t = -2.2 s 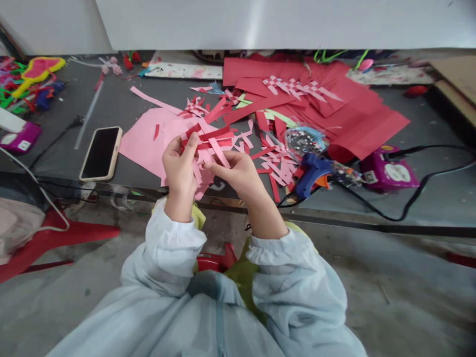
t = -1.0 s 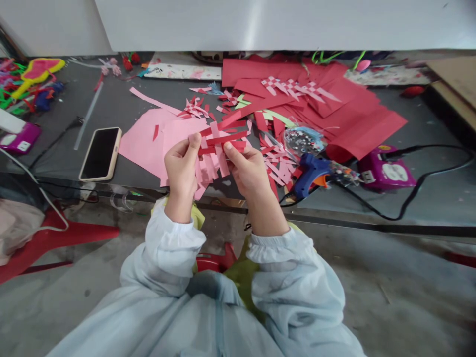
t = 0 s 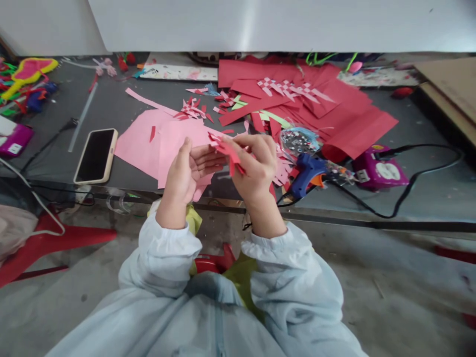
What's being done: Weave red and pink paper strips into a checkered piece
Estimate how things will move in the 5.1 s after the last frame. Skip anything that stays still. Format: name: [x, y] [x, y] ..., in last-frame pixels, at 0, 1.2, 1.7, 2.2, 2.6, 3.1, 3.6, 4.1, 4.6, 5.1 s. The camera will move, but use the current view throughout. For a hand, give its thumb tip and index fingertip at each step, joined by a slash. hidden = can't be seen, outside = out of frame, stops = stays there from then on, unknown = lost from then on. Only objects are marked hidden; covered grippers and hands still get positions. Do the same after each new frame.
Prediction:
red and pink woven paper strips: [225, 149] [207, 157] [204, 157] [207, 159] [202, 166] [196, 166] [199, 167] [199, 162] [199, 163] [196, 160]
left hand: [187, 130]/[216, 149] [198, 148]/[199, 151] [197, 145]/[199, 148] [208, 158]/[206, 151] [198, 164]/[196, 152] [203, 170]/[185, 152] [196, 162]/[179, 154] [194, 168]/[176, 154] [197, 164]/[177, 154] [191, 167]/[183, 165]
right hand: [231, 148]/[218, 141] [222, 160]/[224, 169] [212, 178]/[213, 166] [218, 168]/[215, 167] [212, 183]/[212, 165] [211, 166]/[208, 166] [217, 166]/[214, 166] [216, 162]/[213, 161] [208, 166]/[212, 168] [213, 161]/[215, 159]

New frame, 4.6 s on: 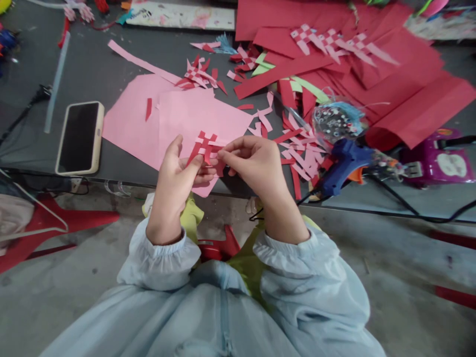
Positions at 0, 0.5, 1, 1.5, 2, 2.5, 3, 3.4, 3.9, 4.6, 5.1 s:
left hand: [205, 151]/[178, 136] [197, 154]/[187, 151] [196, 152]/[189, 152] [185, 160]/[184, 157] [207, 181]/[210, 166] [206, 181]/[209, 170] [187, 187]/[205, 178] [187, 187]/[205, 182] [184, 184]/[201, 184] [180, 180]/[199, 178] [188, 182]/[201, 178]
right hand: [219, 154]/[223, 156] [226, 148]/[228, 146] [224, 151]/[227, 147] [228, 159]/[226, 156] [232, 163]/[227, 161] [238, 160]/[236, 160] [249, 155]/[246, 155] [250, 150]/[244, 151] [227, 159]/[222, 153] [230, 161]/[225, 162] [230, 160]/[227, 162]

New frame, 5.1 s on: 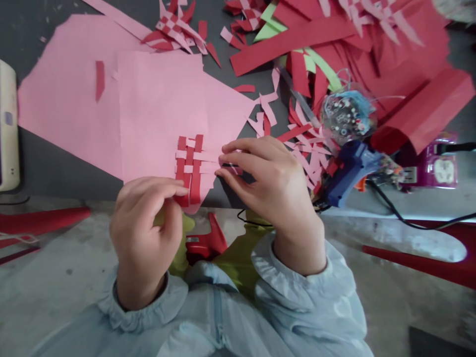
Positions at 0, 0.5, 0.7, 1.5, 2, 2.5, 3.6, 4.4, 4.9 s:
red and pink woven paper strips: [194, 161] [194, 160] [194, 161] [194, 161] [193, 161] [194, 161] [194, 161] [195, 163] [203, 165]
left hand: [168, 200]/[187, 196] [192, 204]/[191, 207] [188, 201]/[191, 208] [185, 201]/[192, 199] [181, 199]/[194, 194] [186, 205]/[202, 201] [179, 200]/[194, 187] [187, 185]/[183, 164] [185, 188]/[195, 165]
right hand: [225, 167]/[219, 168] [225, 167]/[218, 167] [225, 167]/[219, 167] [226, 167]/[219, 167] [226, 167]/[219, 167] [225, 168]/[219, 167] [217, 160]/[216, 151] [206, 157]/[210, 144] [212, 156]/[206, 147]

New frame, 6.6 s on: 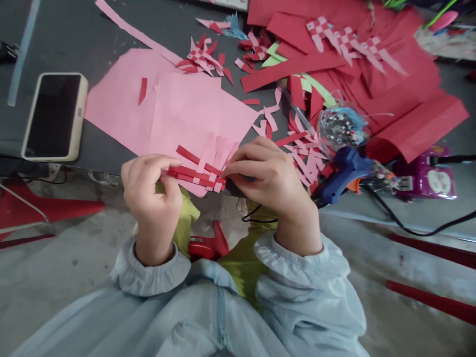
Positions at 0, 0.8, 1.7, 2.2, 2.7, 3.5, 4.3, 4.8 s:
red and pink woven paper strips: [206, 173] [191, 180] [187, 178] [193, 175] [192, 176] [183, 177] [180, 179] [180, 181]
left hand: [162, 177]/[183, 166] [156, 197]/[173, 194] [188, 193]/[186, 195] [186, 194]/[186, 195] [185, 195]/[187, 195] [169, 187]/[168, 186] [175, 193]/[172, 195] [178, 195]/[178, 197]
right hand: [234, 168]/[221, 178] [212, 189]/[206, 192] [202, 189]/[197, 192] [206, 165]/[197, 156] [199, 168]/[198, 161] [188, 178]/[197, 178] [182, 186]/[191, 183] [185, 199]/[195, 187]

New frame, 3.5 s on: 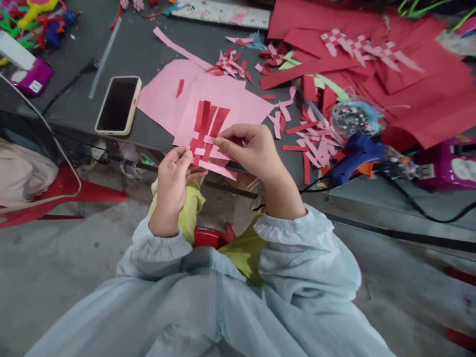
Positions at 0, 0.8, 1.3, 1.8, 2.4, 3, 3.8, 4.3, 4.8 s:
red and pink woven paper strips: [206, 144] [204, 143] [203, 144] [208, 145] [209, 147] [218, 154] [216, 145] [217, 143] [212, 143]
left hand: [195, 149]/[192, 154] [200, 150]/[195, 160] [202, 150]/[200, 161] [204, 154]/[206, 160] [205, 152]/[207, 157] [212, 160]/[211, 160] [216, 161]/[214, 164] [215, 160]/[213, 161] [220, 163]/[220, 164]
right hand: [211, 141]/[216, 147] [205, 146]/[211, 150] [206, 157]/[214, 155] [209, 157]/[217, 160] [209, 154]/[222, 164] [221, 130]/[223, 141] [225, 126]/[227, 128] [228, 129]/[231, 124] [215, 144]/[225, 133]

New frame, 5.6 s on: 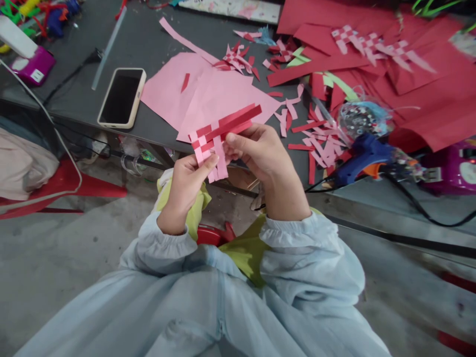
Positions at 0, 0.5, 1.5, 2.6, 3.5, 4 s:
red and pink woven paper strips: [213, 138] [214, 139] [213, 143] [214, 146] stops
left hand: [220, 158]/[220, 158] [211, 151]/[212, 170] [204, 147]/[204, 148] [217, 156]/[211, 152] [212, 153]/[208, 158] [214, 154]/[209, 159]
right hand: [223, 135]/[227, 141] [222, 137]/[229, 149] [213, 154]/[216, 153] [214, 155]/[216, 153] [212, 156]/[219, 159] [209, 157]/[221, 160]

